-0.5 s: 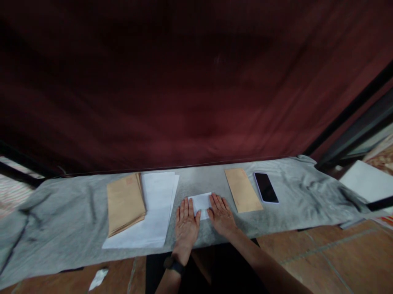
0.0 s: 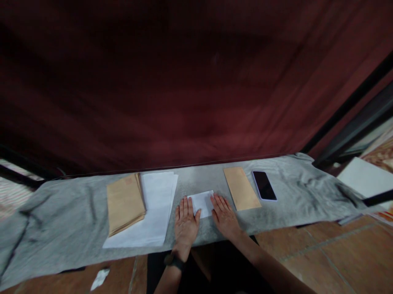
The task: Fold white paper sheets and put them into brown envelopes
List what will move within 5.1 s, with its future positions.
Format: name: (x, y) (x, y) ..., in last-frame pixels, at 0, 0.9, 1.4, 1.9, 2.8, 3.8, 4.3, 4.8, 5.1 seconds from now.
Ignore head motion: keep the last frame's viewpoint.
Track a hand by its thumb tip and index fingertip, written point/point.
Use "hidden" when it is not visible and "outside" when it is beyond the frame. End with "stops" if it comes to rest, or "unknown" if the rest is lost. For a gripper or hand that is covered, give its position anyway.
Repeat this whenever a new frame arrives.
folded white paper: (201, 204) (200, 206) (199, 206) (203, 204) (204, 205) (215, 200) (207, 209) stops
left hand: (198, 211)/(190, 199) (187, 213)/(183, 204) (187, 212)/(188, 213) (194, 214)/(191, 213) (189, 204)/(191, 202) (200, 216)/(208, 210) (199, 226)/(205, 217) stops
right hand: (214, 212)/(210, 199) (212, 222)/(212, 206) (216, 218)/(213, 204) (218, 207)/(215, 207) unknown

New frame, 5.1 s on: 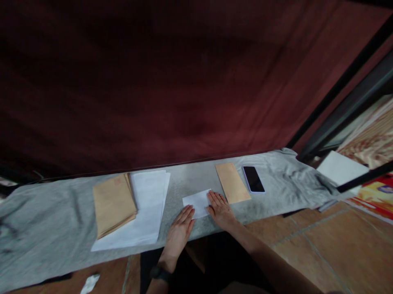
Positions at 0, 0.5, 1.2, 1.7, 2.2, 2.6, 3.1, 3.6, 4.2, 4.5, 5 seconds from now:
left hand: (193, 220)/(196, 211) (194, 222)/(196, 212) (196, 209)/(191, 198) (190, 212)/(185, 199) (192, 221)/(194, 209) (188, 219)/(195, 209) (183, 198)/(183, 199) (183, 200)/(183, 191) (200, 223)/(192, 206) (200, 226)/(190, 208) (200, 226)/(190, 208)
right hand: (209, 208)/(208, 195) (205, 214)/(201, 202) (202, 217)/(199, 205) (205, 218)/(207, 202) (207, 218)/(208, 202) (209, 216)/(207, 203) (213, 191)/(212, 194) (201, 206)/(197, 194) (200, 211)/(197, 199) (208, 212)/(206, 199) (206, 218)/(204, 204)

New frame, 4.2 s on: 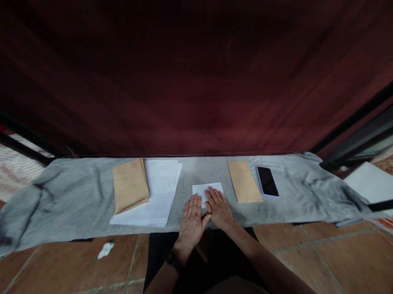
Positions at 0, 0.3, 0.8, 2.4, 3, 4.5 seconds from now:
brown envelope: (130, 185) (130, 185) (130, 185) (130, 185) (129, 182) (151, 187)
left hand: (208, 216)/(201, 199) (207, 219)/(199, 200) (207, 219)/(199, 200) (192, 203)/(189, 190) (129, 197)/(112, 196) (148, 201)/(147, 194)
right hand: (208, 204)/(206, 193) (216, 207)/(216, 194) (214, 212)/(213, 198) (206, 205)/(203, 193) stops

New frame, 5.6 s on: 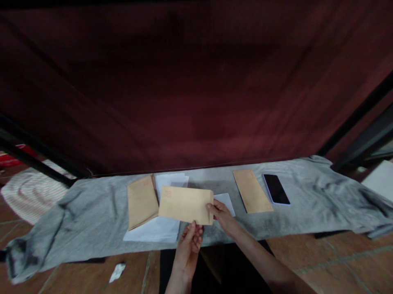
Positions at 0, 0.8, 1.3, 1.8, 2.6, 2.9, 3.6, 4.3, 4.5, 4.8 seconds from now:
brown envelope: (186, 205) (198, 223) (196, 227) (198, 227) (201, 230) (197, 227) (177, 193) (183, 192) stops
left hand: (197, 223)/(195, 225) (202, 244)/(204, 209) (199, 246)/(203, 213) (203, 240)/(206, 211) (204, 241)/(210, 215) (198, 237)/(204, 212) (181, 203)/(181, 178) (187, 204)/(187, 182) (203, 215)/(203, 196) (216, 231)/(213, 209)
right hand: (207, 206)/(202, 206) (218, 220)/(212, 218) (218, 223)/(213, 221) (219, 218)/(218, 219) (217, 225)/(210, 222) (217, 220)/(212, 219) (214, 214)/(211, 203) stops

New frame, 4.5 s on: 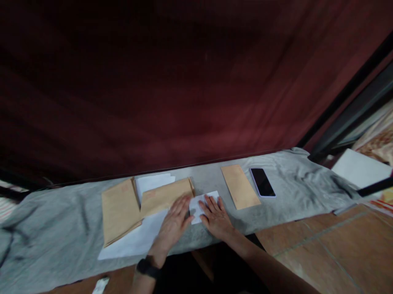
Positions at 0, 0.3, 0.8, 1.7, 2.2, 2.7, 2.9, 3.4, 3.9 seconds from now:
left hand: (192, 218)/(190, 198) (206, 233)/(202, 210) (206, 232)/(199, 210) (202, 228)/(197, 209) (204, 221)/(200, 204) (197, 226)/(193, 210) (197, 226)/(194, 210) (182, 211)/(177, 183) (178, 208)/(178, 181)
right hand: (202, 217)/(199, 203) (204, 217)/(201, 204) (217, 213)/(217, 198) (211, 210)/(211, 197) (216, 208)/(215, 195) (208, 213)/(205, 201) (210, 213)/(209, 200) stops

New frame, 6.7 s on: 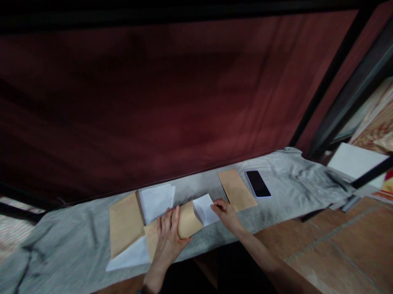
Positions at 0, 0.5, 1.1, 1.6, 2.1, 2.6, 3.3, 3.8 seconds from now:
folded white paper: (203, 210) (203, 208) (205, 208) (206, 208) (210, 204) hidden hidden hidden
brown envelope: (174, 229) (181, 226) (183, 225) (184, 224) (187, 214) (186, 212) (186, 214) (189, 207)
left hand: (185, 233)/(178, 208) (193, 232)/(185, 206) (194, 232)/(189, 206) (194, 231)/(190, 205) (193, 234)/(184, 214) (193, 236)/(190, 233) (208, 231)/(202, 229) (204, 230)/(198, 226)
right hand: (212, 205)/(212, 211) (207, 214)/(204, 219) (209, 214)/(208, 214) (208, 215)/(207, 215) (208, 211)/(209, 213) (207, 211)/(207, 212) (207, 217)/(207, 216) (207, 214)/(207, 211)

